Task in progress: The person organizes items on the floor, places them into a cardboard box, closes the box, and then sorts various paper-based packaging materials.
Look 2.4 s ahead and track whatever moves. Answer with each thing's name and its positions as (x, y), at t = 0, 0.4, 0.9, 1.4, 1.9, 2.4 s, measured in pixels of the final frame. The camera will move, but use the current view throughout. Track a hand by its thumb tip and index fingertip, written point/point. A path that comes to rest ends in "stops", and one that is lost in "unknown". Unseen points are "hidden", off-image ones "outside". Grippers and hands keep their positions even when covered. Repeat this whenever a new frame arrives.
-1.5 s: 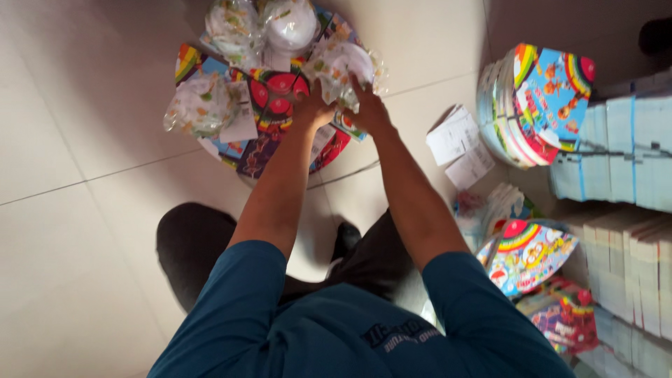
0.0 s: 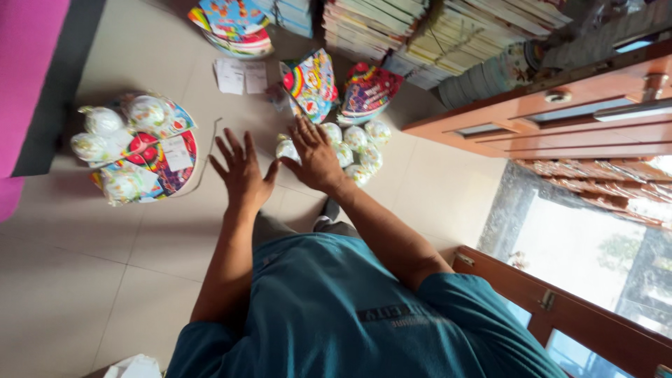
left hand: (278, 165)/(245, 135) (345, 130)/(328, 84) (420, 56)/outside (458, 14)/outside (384, 93)/(346, 69) (268, 186)/(219, 181)
right hand: (283, 161)/(291, 127) (340, 117)/(356, 81) (424, 47)/(450, 3) outside (383, 91)/(375, 52) (263, 189)/(245, 160)

